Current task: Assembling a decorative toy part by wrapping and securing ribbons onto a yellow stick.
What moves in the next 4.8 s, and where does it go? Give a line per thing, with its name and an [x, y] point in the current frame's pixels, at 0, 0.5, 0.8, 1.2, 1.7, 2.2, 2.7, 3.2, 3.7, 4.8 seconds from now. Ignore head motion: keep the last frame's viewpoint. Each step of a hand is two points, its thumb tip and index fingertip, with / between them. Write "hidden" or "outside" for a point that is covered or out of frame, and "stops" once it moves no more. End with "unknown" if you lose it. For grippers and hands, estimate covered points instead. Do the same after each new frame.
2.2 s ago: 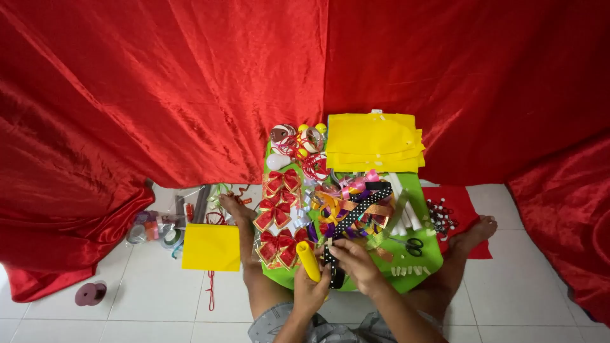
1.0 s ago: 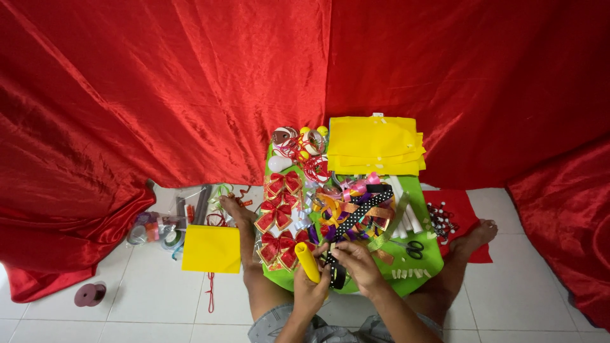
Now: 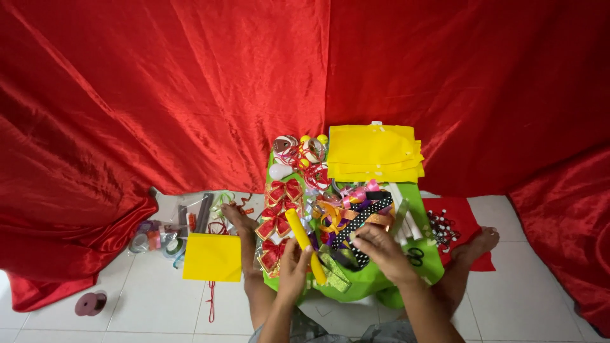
yellow rolled stick: [306, 247] [307, 237] [328, 251] [330, 257] [340, 260] [342, 259] [345, 260] [342, 263] [342, 264] [335, 267]
left hand: [310, 249]/[308, 237] [308, 244]/[306, 230] [326, 262]/[323, 243] [333, 271]/[330, 250] [325, 262]/[325, 257] [325, 266]/[324, 261] [314, 254]/[314, 258] [316, 252]/[313, 256] [316, 251]/[313, 257] [315, 252]/[312, 243]
right hand: [355, 243]/[353, 242] [317, 278]/[314, 274] [320, 255]/[320, 252] [327, 256]/[328, 252] [331, 256]/[331, 245] [335, 255]/[333, 250] [336, 259]/[330, 244] [332, 263]/[327, 244] [332, 264]/[327, 246] [328, 268]/[322, 241]

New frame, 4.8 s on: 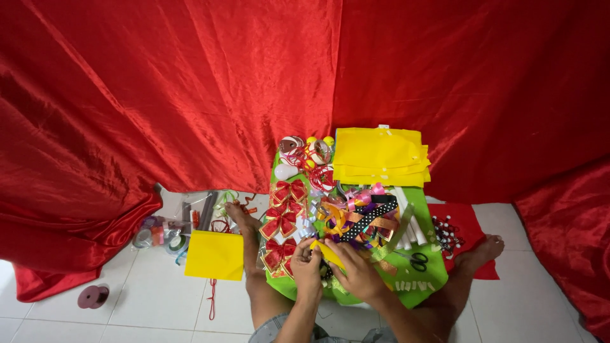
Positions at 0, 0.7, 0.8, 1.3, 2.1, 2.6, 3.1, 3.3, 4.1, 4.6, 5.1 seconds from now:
yellow rolled stick: [339, 264] [343, 261] [340, 259] [341, 259] [345, 256] [347, 258] [349, 262] [350, 263] [351, 258] stops
left hand: [319, 248]/[316, 240] [318, 245]/[314, 236] [313, 243]/[311, 234] [316, 244]/[313, 237] [317, 248]/[311, 249] [317, 248]/[312, 250] [320, 252]/[315, 255] [321, 252]/[316, 254] [323, 247]/[318, 247] [323, 244]/[319, 245] [328, 246]/[323, 245]
right hand: [332, 265]/[327, 238] [337, 266]/[338, 239] [345, 270]/[346, 243] [352, 276]/[356, 257] [354, 275]/[357, 259] [357, 273]/[358, 258] [359, 280]/[364, 267] [359, 280]/[363, 266] [359, 277]/[365, 262] [358, 282]/[364, 262] [362, 281]/[367, 267]

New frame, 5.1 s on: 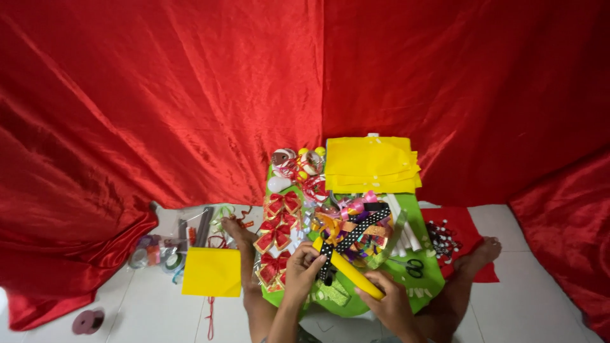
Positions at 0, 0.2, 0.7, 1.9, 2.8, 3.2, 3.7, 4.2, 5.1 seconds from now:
right hand: [359, 293]/[364, 278] [360, 294]/[362, 280] [355, 301]/[363, 279] [360, 303]/[357, 287] [361, 296]/[355, 284] [360, 293]/[358, 279] [363, 295]/[356, 286] [365, 294]/[353, 286] [364, 292]/[352, 289]

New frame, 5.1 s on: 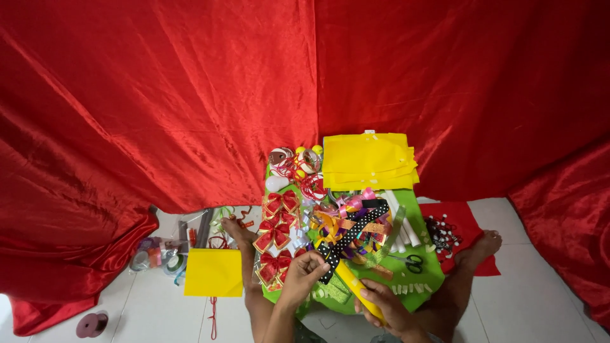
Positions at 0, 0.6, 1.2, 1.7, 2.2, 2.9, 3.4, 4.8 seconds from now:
yellow rolled stick: [351, 280] [351, 281] [350, 282] [343, 275] [339, 277] [338, 280] [338, 285] [336, 278]
black polka-dot ribbon: [350, 235] [351, 235] [351, 234] [352, 234] [350, 235] [351, 234] [351, 234] [363, 242]
left hand: [328, 266]/[324, 267] [328, 266]/[324, 267] [328, 264]/[324, 266] [323, 262]/[320, 263] [322, 268]/[321, 261] [327, 269]/[325, 269] [326, 269]/[326, 261] [322, 264]/[322, 254]
right hand: [364, 292]/[351, 288] [364, 292]/[350, 288] [364, 292]/[349, 293] [353, 293]/[347, 281] [348, 297]/[347, 283] [346, 303]/[344, 289] [347, 301]/[338, 286] [349, 278]/[341, 265]

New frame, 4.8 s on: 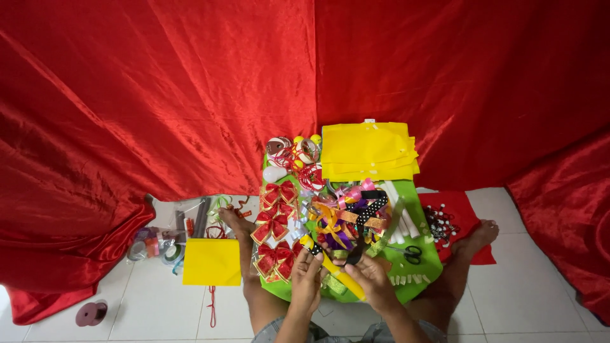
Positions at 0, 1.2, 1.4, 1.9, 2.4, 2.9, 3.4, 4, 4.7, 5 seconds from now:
black polka-dot ribbon: [361, 233] [361, 253] [365, 245] stops
right hand: [347, 269]/[339, 257] [335, 283]/[330, 269] [336, 284]/[329, 268] [342, 273]/[335, 263] [348, 272]/[339, 262] [340, 278]/[333, 263] [337, 279]/[333, 264] [340, 277]/[335, 260] [337, 278]/[331, 266] [341, 274]/[338, 274]

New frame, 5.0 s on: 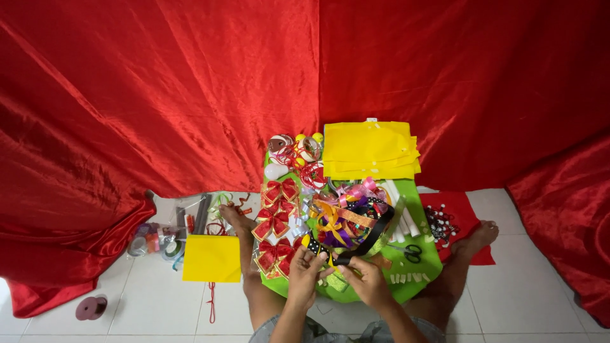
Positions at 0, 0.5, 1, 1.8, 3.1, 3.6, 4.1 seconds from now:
yellow rolled stick: [337, 261] [338, 267] [335, 263] [335, 266] [337, 278] [334, 272] [330, 270]
left hand: [323, 256]/[320, 250] [323, 258]/[325, 251] [322, 256]/[323, 247] [324, 257]/[323, 251] [329, 276]/[320, 275] [325, 266]/[326, 256] [320, 264]/[324, 254]
right hand: [341, 272]/[338, 271] [345, 269]/[337, 257] [342, 274]/[335, 264] [337, 281]/[333, 263] [341, 292]/[336, 270] [340, 286]/[337, 274] [339, 280]/[334, 266]

